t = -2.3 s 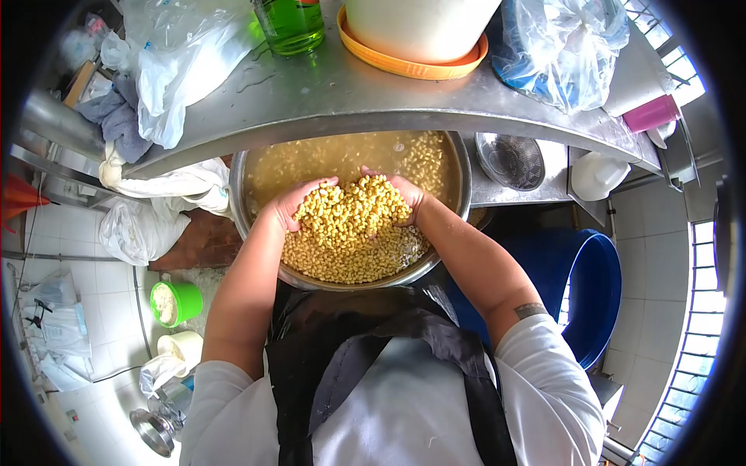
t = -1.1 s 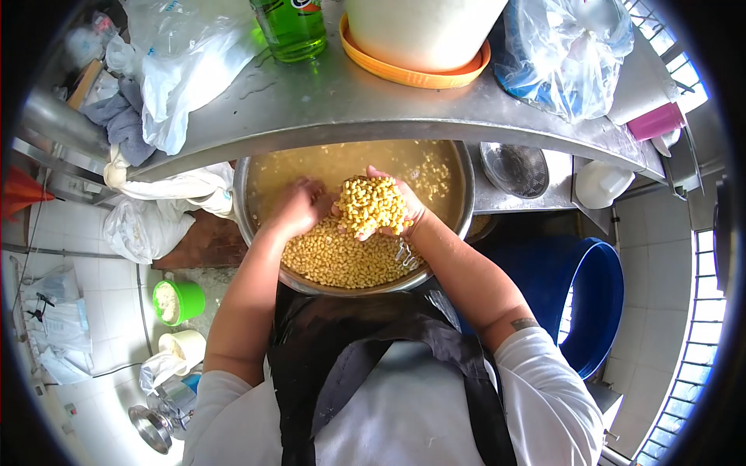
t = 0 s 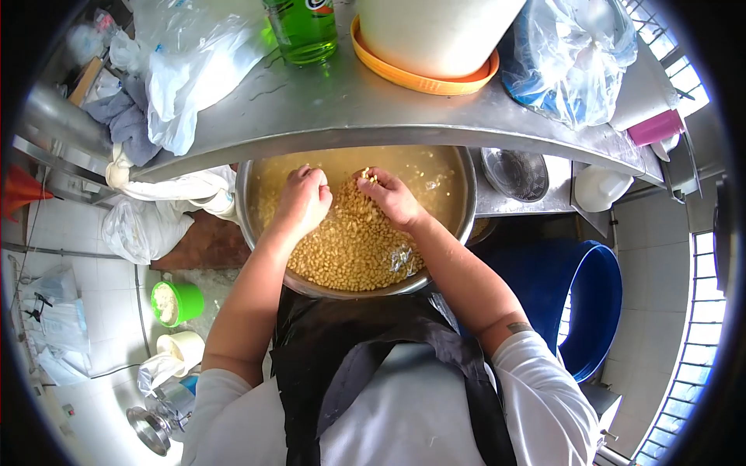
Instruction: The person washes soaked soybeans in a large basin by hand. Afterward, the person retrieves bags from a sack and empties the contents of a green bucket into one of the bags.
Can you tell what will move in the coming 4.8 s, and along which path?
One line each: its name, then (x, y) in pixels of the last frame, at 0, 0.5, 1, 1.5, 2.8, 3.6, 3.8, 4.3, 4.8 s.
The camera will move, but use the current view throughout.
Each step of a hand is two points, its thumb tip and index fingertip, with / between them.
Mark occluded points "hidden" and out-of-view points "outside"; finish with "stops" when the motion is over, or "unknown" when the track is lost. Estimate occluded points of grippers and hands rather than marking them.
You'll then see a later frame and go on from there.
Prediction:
left hand: (323, 185)/(322, 182) (325, 189)/(322, 189) (351, 196)/(354, 208) (328, 276)/(337, 249) (310, 225)/(311, 214) (330, 210)/(325, 210) (340, 214)/(337, 212) (353, 199)/(368, 214) (342, 179)/(360, 189)
right hand: (365, 176)/(359, 177) (362, 205)/(364, 191) (363, 208)/(359, 200) (485, 239)/(490, 228) (398, 207)/(400, 202) (377, 209)/(376, 211) (370, 207)/(368, 208) (370, 205)/(364, 201) (375, 184)/(367, 177)

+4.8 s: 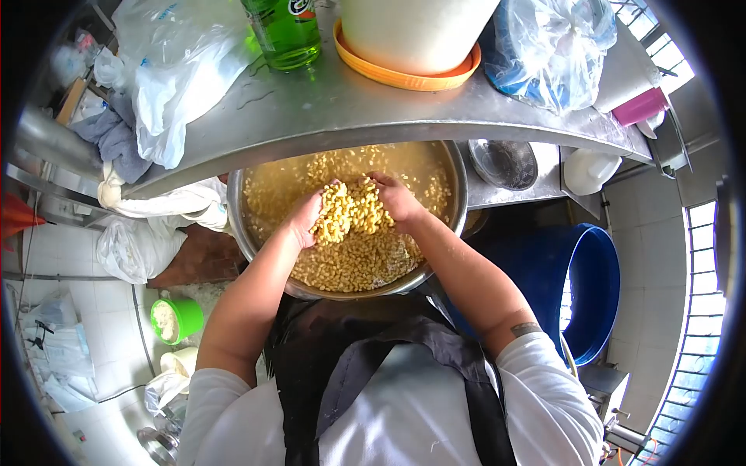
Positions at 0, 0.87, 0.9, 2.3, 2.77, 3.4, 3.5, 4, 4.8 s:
perforated steel strainer bowl: (504, 164) (504, 164) (504, 164) (504, 164) (504, 174) (510, 174) (505, 174) (475, 176) (416, 182)
left hand: (332, 182)/(351, 190) (361, 258)/(371, 221) (358, 256)/(367, 220) (313, 191)/(308, 191) (341, 222)/(326, 211) (299, 195)/(291, 197) (290, 203)/(281, 209) (283, 198)/(273, 185) (307, 191)/(283, 178)
right hand: (365, 184)/(357, 178) (417, 185)/(418, 162) (426, 172)/(429, 156) (392, 213)/(388, 193) (512, 150)/(534, 148) (515, 160)/(510, 154) (525, 142)/(518, 136) (420, 140)/(422, 130) (417, 189)/(416, 160)

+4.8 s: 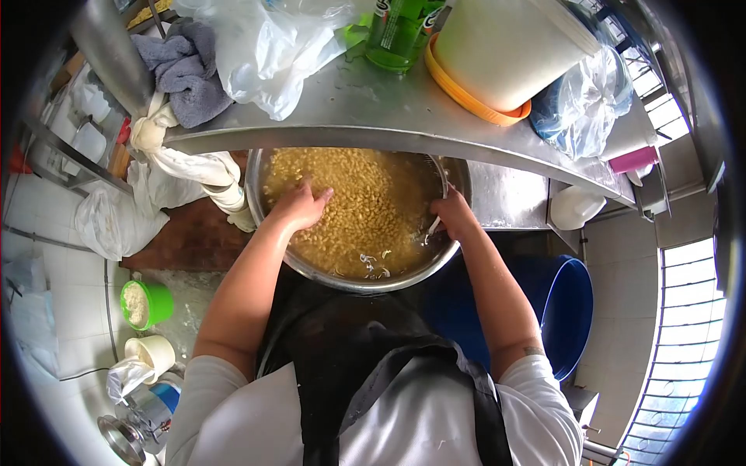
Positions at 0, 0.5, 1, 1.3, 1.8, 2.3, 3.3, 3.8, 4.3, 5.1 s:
perforated steel strainer bowl: (429, 198) (396, 192) (388, 191) (394, 175) (408, 180) (475, 181) (489, 183) stops
large steel basin: (358, 213) (358, 213) (358, 213) (358, 213) (358, 213) (358, 213) (358, 213) (375, 192) (368, 188) (368, 189)
left hand: (330, 189)/(303, 173) (325, 180)/(302, 175) (321, 175)/(301, 181) (317, 170)/(297, 167) (352, 229)/(335, 174) (336, 254)/(339, 231) (399, 213)/(403, 189) (353, 247)/(339, 252) (320, 214)/(301, 224) (378, 353)/(377, 325)
right hand: (433, 204)/(433, 178) (412, 208)/(408, 184) (412, 195)/(418, 162) (418, 198)/(422, 149) (460, 201)/(461, 168) (498, 200)/(510, 185) (480, 223)/(493, 207) (455, 220)/(475, 204) (419, 250)/(457, 243) (420, 439)/(440, 430)

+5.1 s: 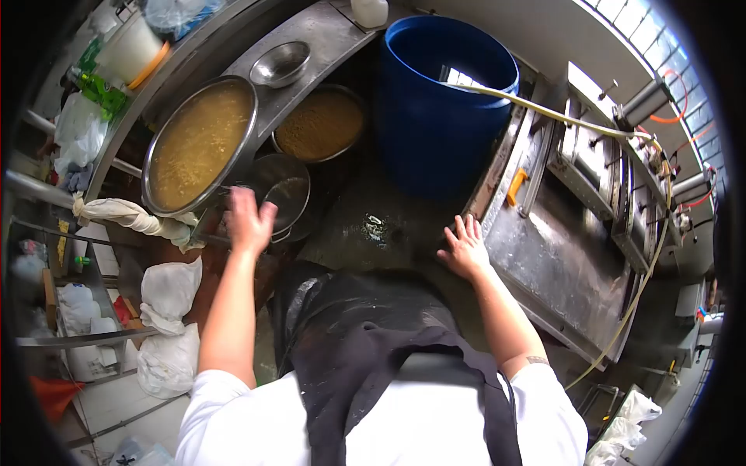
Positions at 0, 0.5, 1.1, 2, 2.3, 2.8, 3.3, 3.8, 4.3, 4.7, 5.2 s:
large steel basin: (200, 146) (200, 146) (200, 146) (200, 146) (196, 145) (201, 146) (205, 147) (205, 153) (219, 164) (206, 147) (201, 143)
left hand: (269, 201)/(249, 188) (304, 283)/(294, 283) (311, 291)/(302, 288) (222, 213)/(213, 210) (180, 172)/(177, 178) (188, 170)/(189, 183) (190, 168)/(191, 181) (191, 170)/(193, 184) (183, 168)/(185, 177) (175, 174)/(183, 187) (286, 377)/(290, 377)
right hand: (441, 250)/(449, 224) (447, 254)/(452, 234) (444, 254)/(449, 234) (436, 253)/(442, 231) (432, 251)/(441, 230) (419, 221)/(430, 214) (296, 149)/(300, 142) (286, 56)/(294, 45) (323, 48)/(322, 45) (204, 163)/(198, 160) (201, 209)/(199, 208)

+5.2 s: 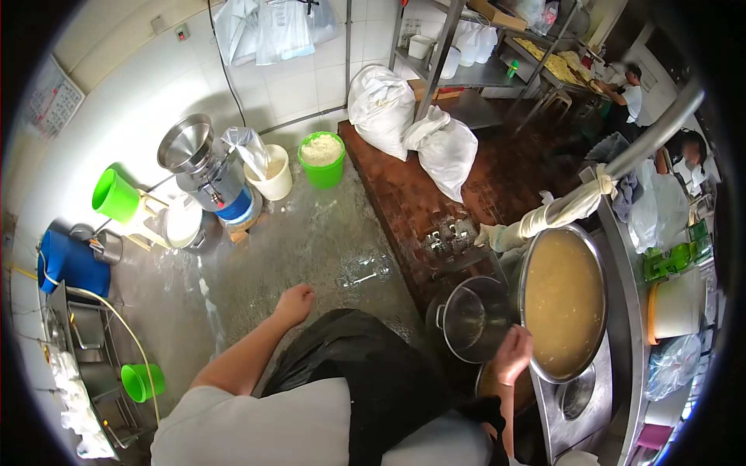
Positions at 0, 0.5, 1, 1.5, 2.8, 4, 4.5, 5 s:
white woven sack: (445, 150) (445, 150) (445, 150) (445, 150) (436, 128) (415, 163) (412, 169) (412, 150)
left hand: (317, 293)/(314, 292) (324, 242)/(320, 242) (308, 180)/(300, 185) (346, 120)/(341, 124) (359, 97)/(355, 102) (397, 111)/(402, 117) (396, 106)/(402, 113) (383, 102)/(389, 108)
right hand: (515, 328)/(516, 324) (405, 264)/(407, 260) (393, 172)/(395, 174) (402, 147)/(407, 152) (428, 112)/(426, 116) (405, 152)/(403, 152) (409, 175)/(418, 174) (440, 123)/(447, 127)

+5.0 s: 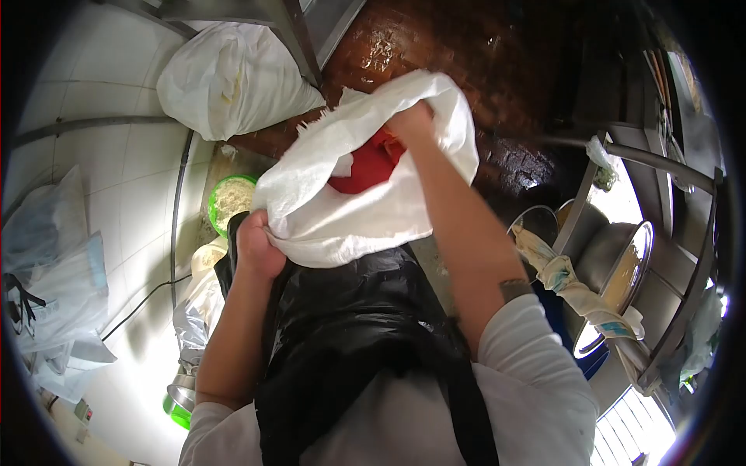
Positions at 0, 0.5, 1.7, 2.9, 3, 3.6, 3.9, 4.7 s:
white woven sack: (367, 175) (352, 146) (345, 144) (352, 123) (359, 127) (403, 183) (401, 197) (399, 191)
tied bundle of white bags: hidden hidden hidden hidden hidden (380, 186) (475, 201) (569, 201)
left hand: (275, 212)/(290, 198) (310, 145)/(277, 98) (290, 100)/(289, 89) (298, 60)/(321, 58) (307, 62)/(320, 63) (349, 104)/(353, 107) (376, 125)/(376, 130) (340, 137)/(357, 142)
right hand: (380, 101)/(392, 87) (354, 80)/(359, 62) (357, 170)/(351, 163) (380, 112)/(393, 97) (383, 116)/(396, 99) (439, 209)/(435, 173) (480, 238)/(477, 212) (541, 247)/(541, 216)

